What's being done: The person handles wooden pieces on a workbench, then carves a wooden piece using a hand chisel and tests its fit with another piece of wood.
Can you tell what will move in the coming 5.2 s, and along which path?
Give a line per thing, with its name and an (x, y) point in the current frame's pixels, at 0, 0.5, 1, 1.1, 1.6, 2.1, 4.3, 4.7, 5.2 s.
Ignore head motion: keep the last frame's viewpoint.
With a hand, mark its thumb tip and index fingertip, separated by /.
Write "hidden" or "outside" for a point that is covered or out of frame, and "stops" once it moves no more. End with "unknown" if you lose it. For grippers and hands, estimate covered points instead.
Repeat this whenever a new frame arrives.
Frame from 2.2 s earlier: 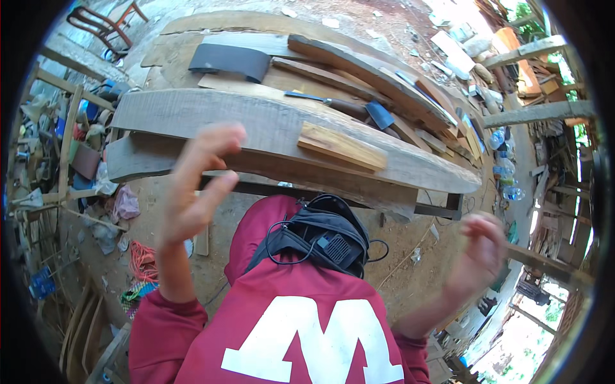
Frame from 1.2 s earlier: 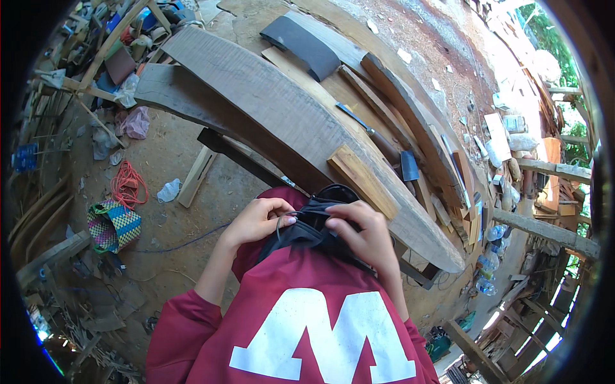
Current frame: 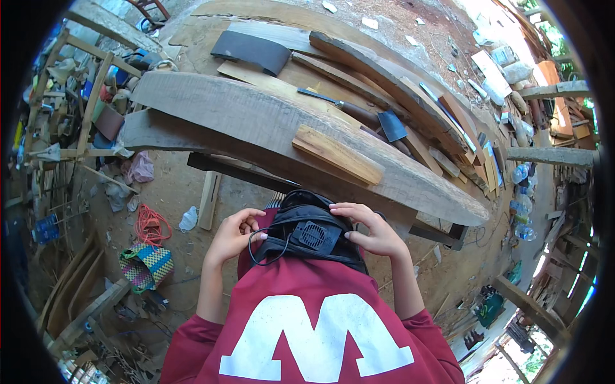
small rectangular light wood block: (338, 156) (338, 156) (338, 156) (339, 154) (346, 158) (341, 155) hidden (223, 124) (224, 121)
small dark piece of sandpaper: (391, 126) (390, 122) (379, 162) (367, 177) (319, 144) (415, 150) hidden hidden hidden
left hand: (267, 239)/(265, 218) (230, 204)/(231, 192) (309, 154)/(313, 119) (313, 159)/(319, 128) (309, 155)/(312, 125) (310, 161)/(310, 135) (329, 119)/(319, 118) (207, 93)/(197, 93) (431, 151)/(418, 139)
right hand: (350, 237)/(336, 210) (378, 129)/(378, 123) (383, 184)/(386, 175) (363, 197)/(366, 182) (311, 166)/(308, 134) (402, 159)/(422, 142) (323, 167)/(329, 134) (227, 138)/(228, 109) (417, 190)/(426, 161)

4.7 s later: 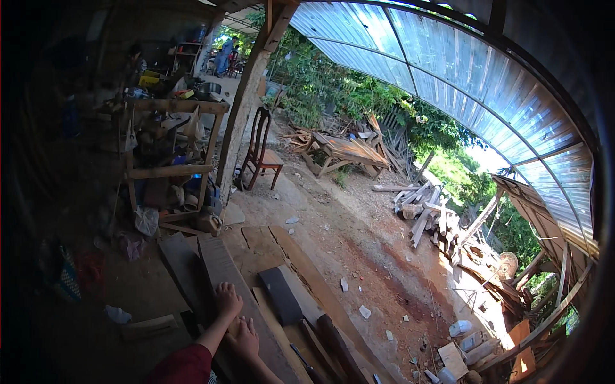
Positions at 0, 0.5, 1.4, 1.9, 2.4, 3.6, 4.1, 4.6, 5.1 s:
small rectangular light wood block: (234, 325) (236, 325) (239, 324) (271, 368) outside outside (251, 332) (276, 377) outside
left hand: (239, 297)/(234, 289) outside (242, 310)/(239, 299) outside outside outside (258, 321)/(255, 318) (277, 359)/(275, 360) outside
right hand: (228, 335)/(243, 321) outside (236, 335)/(247, 320) outside outside outside (247, 342)/(263, 330) outside/(284, 371) outside

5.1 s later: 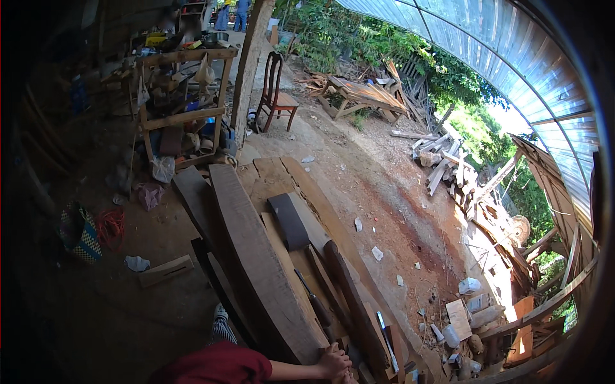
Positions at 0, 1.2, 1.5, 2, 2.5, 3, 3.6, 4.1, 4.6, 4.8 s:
small rectangular light wood block: (336, 372) (329, 367) (324, 358) (245, 244) (291, 322) (322, 370) (247, 241) (281, 314) (320, 376) (292, 325)
left hand: (347, 368)/(345, 365) (337, 365)/(336, 360) (334, 363)/(332, 357) (249, 231)/(249, 228) (298, 311)/(300, 304) (328, 361)/(337, 357) (248, 225)/(252, 223) (287, 293)/(290, 292) (328, 365)/(334, 365) (296, 311)/(301, 311)
right hand: outside/(346, 372) (318, 381)/(337, 370) (313, 376)/(332, 365) (239, 251)/(253, 240) (281, 333)/(299, 321) (310, 380)/(330, 370) (244, 256)/(258, 241) (274, 325)/(290, 316) (310, 381)/(331, 373) (284, 336)/(301, 325)

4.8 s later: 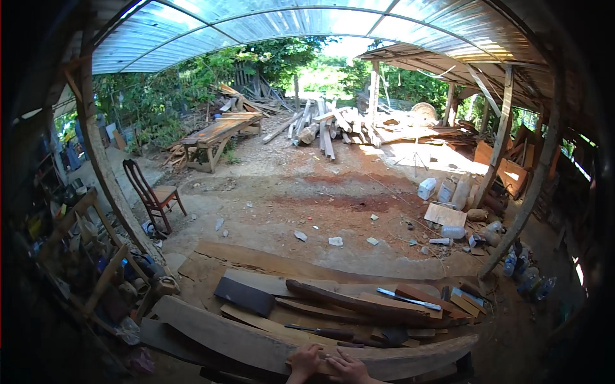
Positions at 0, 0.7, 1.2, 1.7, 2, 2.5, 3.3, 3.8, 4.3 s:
small rectangular light wood block: (326, 366) (306, 365) (403, 370) (264, 354) (259, 352) (396, 366) (244, 342) (356, 357) (298, 357)
left hand: (317, 354)/(320, 350) (293, 349)/(295, 349) (400, 360)/(399, 357) (252, 340)/(252, 340) (250, 335)/(251, 336) (397, 355)/(395, 355) (233, 327)/(234, 328) (352, 343)/(350, 344) (289, 344)/(290, 343)
right hand: (330, 378)/(330, 360) (310, 378)/(310, 360) (399, 381)/(405, 364) (268, 365)/(266, 349) (264, 363)/(262, 344) (398, 379)/(402, 361) (249, 351)/(244, 334) (356, 372)/(357, 353) (300, 368)/(300, 351)

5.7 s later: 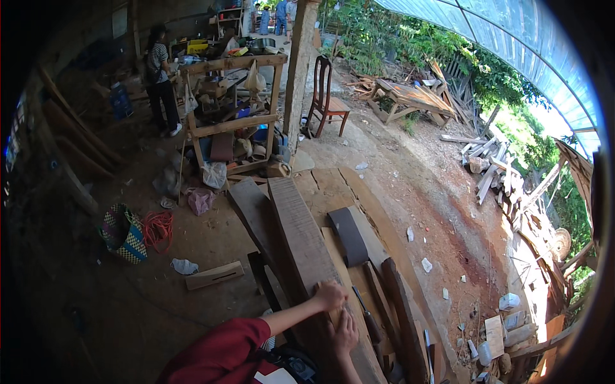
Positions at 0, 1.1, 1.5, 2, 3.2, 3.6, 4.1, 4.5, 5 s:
small rectangular light wood block: (335, 314) (354, 357) (309, 248) (360, 382) (342, 326) outside (321, 279) (325, 291) (321, 280)
left hand: (343, 299)/(343, 299) (365, 350)/(365, 347) (315, 232)/(315, 234) (369, 368)/(367, 368) (348, 307)/(350, 309) outside (327, 262)/(326, 263) (330, 274)/(329, 275) (374, 383)/(374, 377)
right hand: (329, 323)/(345, 311) (348, 368)/(368, 354) (304, 257)/(322, 246) outside/(371, 382) (334, 338)/(354, 328) outside (317, 289)/(332, 277) (319, 303)/(335, 288) outside/(374, 382)

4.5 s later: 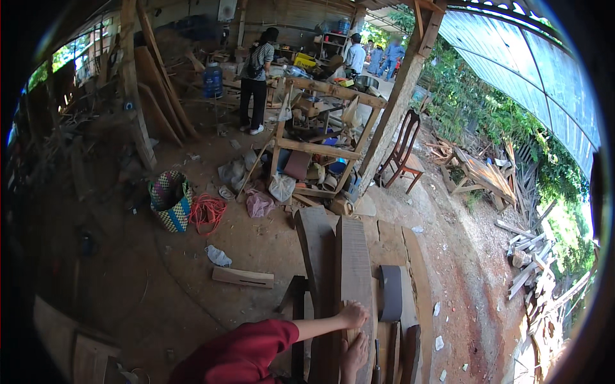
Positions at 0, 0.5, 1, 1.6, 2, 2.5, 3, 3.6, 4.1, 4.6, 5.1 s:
small rectangular light wood block: (353, 335) (354, 323) (354, 311) outside (359, 364) (359, 309) outside (351, 361) (350, 318) (352, 328) (353, 338)
left hand: (364, 321)/(362, 322) outside (365, 297)/(365, 294) outside/(378, 383) outside (367, 294)/(370, 287) outside (363, 347)/(366, 343) (360, 300)/(362, 298) outside (365, 322)/(366, 318)
right hand: (343, 343)/(363, 335) outside (344, 323)/(363, 312) outside outside (347, 320)/(367, 311) outside (338, 369)/(360, 360) (339, 330)/(360, 319) outside (342, 347)/(363, 338)

